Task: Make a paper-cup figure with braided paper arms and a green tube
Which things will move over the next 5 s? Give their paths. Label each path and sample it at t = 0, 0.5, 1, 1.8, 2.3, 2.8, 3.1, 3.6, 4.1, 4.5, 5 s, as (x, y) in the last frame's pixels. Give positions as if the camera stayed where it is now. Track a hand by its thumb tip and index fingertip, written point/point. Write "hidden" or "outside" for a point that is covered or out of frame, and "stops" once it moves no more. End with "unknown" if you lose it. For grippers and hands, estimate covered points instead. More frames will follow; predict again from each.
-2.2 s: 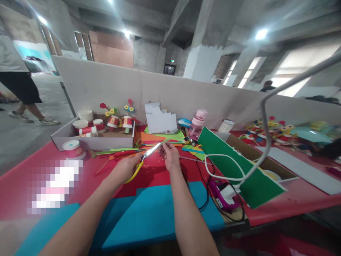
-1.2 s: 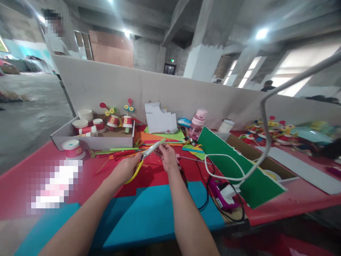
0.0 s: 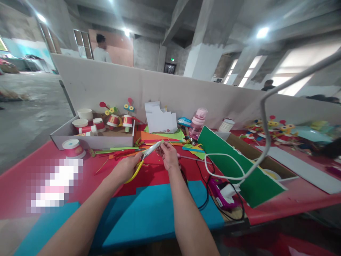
yellow-handled scissors: (143, 156) (143, 157) (143, 157) (143, 157) (144, 157) (143, 157) (136, 153) (129, 156) (127, 158) (119, 162) (119, 162)
light green paper strip: (155, 147) (153, 147) (153, 148) (153, 148) (152, 148) (152, 148) (151, 151) (159, 162) (154, 163) (152, 164) (150, 165)
left hand: (139, 164)/(143, 155) (139, 164)/(143, 157) (139, 164)/(143, 158) (139, 164)/(144, 157) (139, 164)/(143, 158) (139, 165)/(144, 157) (131, 158)/(134, 150) (125, 159)/(129, 153) (124, 159)/(128, 154) (133, 164)/(133, 164) (143, 157)/(140, 153)
right hand: (160, 142)/(161, 144) (158, 143)/(160, 144) (159, 143)/(160, 144) (159, 143)/(160, 144) (158, 145)/(159, 144) (158, 144)/(159, 144) (164, 142)/(165, 143) (155, 146)/(157, 145) (148, 150)/(150, 149) (144, 152)/(146, 151) (141, 154)/(144, 154)

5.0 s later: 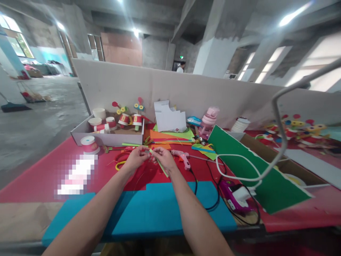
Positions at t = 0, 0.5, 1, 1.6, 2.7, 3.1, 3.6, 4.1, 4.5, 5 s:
light green paper strip: (159, 163) (161, 163) (160, 162) (157, 159) (160, 159) (145, 157) (136, 154) (140, 160) (140, 163) (139, 163)
red paper strip: hidden hidden hidden hidden hidden (155, 150) (152, 181) stops
pink hot glue gun: (182, 156) (182, 156) (182, 156) (182, 156) (182, 156) (182, 156) (182, 156) (184, 151) (186, 148) (176, 152)
left hand: (153, 155)/(150, 150) (153, 156)/(151, 156) (153, 156)/(150, 157) (154, 157)/(150, 159) (155, 154)/(152, 155) (148, 149)/(143, 150) (140, 145)/(136, 147) (147, 152)/(143, 151) (150, 153)/(146, 153) (149, 152)/(146, 154)
right hand: (151, 151)/(153, 152) (152, 152)/(153, 154) (151, 153)/(152, 155) (151, 154)/(152, 156) (158, 146)/(160, 148) (163, 144)/(165, 146) (157, 160)/(155, 159) unknown

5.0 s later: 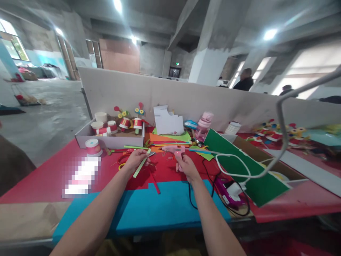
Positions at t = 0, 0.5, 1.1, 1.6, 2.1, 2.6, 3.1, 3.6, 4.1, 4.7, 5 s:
light green paper strip: (142, 164) (142, 165) (142, 165) (142, 165) (142, 165) (142, 165) (141, 164) (139, 161) (136, 159) (134, 157) (138, 161)
red paper strip: (154, 180) (154, 180) (154, 180) (154, 180) (154, 180) (154, 180) (154, 180) (154, 180) (154, 180) (151, 160) (153, 157)
pink hot glue gun: (176, 152) (170, 153) (168, 153) (167, 153) (166, 153) (166, 153) (170, 152) (180, 153) (182, 158) stops
left hand: (151, 154)/(148, 155) (151, 157)/(149, 158) (151, 157)/(150, 158) (152, 156)/(150, 158) (152, 156)/(150, 158) (152, 157)/(150, 158) (151, 156)/(150, 157) (148, 153)/(148, 153) (145, 150)/(144, 150) (143, 148)/(141, 148) (147, 149)/(145, 151)
right hand: (175, 154)/(174, 158) (169, 158)/(169, 155) (166, 158)/(168, 153) (166, 158)/(168, 153) (165, 158)/(166, 154) (165, 158)/(167, 154) (168, 156)/(168, 155) (177, 157)/(178, 158) (181, 158)/(187, 157) (148, 156)/(151, 157) (153, 151)/(153, 153)

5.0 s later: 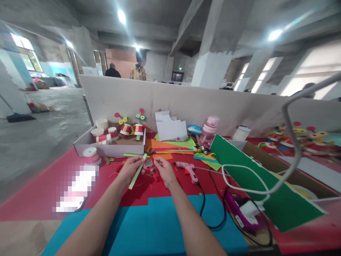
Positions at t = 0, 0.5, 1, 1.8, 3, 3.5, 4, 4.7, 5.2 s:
light green paper strip: (137, 172) (142, 177) (142, 178) (142, 178) (147, 185) (154, 153) (165, 159) (164, 163) (165, 163)
red paper strip: (153, 169) (154, 169) hidden hidden hidden (141, 142) (150, 146) (145, 150) (144, 150)
left hand: (147, 160)/(146, 161) (153, 163)/(152, 165) (155, 164)/(153, 163) (155, 165)/(155, 163) (150, 166)/(151, 167) (139, 155)/(138, 156) (149, 160)/(147, 161) stops
right hand: (153, 161)/(154, 163) (154, 162)/(155, 164) (154, 161)/(156, 164) (155, 161)/(156, 163) (152, 165)/(153, 165) (156, 160)/(156, 160) (151, 162)/(150, 161) (148, 165)/(148, 166) (148, 165)/(148, 165)

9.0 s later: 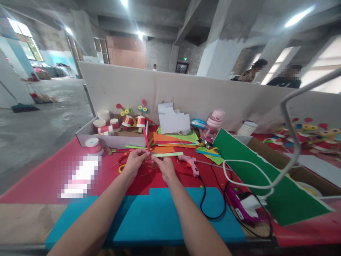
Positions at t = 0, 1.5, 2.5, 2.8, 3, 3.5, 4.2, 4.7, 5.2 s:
light green paper strip: (168, 154) (167, 152) (142, 162) (142, 152) (138, 152) (140, 149) (149, 142) (147, 142) (150, 141)
red paper strip: (147, 142) (149, 139) (153, 139) (160, 137) (158, 138) (161, 143) (166, 149) (164, 149) (159, 159)
left hand: (151, 152)/(149, 155) (152, 153)/(150, 156) (155, 156)/(153, 157) (157, 157)/(155, 157) (154, 154)/(152, 158) stops
right hand: (152, 156)/(152, 156) (153, 156)/(152, 156) (154, 154)/(155, 154) (157, 151)/(158, 152) (156, 152)/(156, 153) (153, 156)/(155, 157) stops

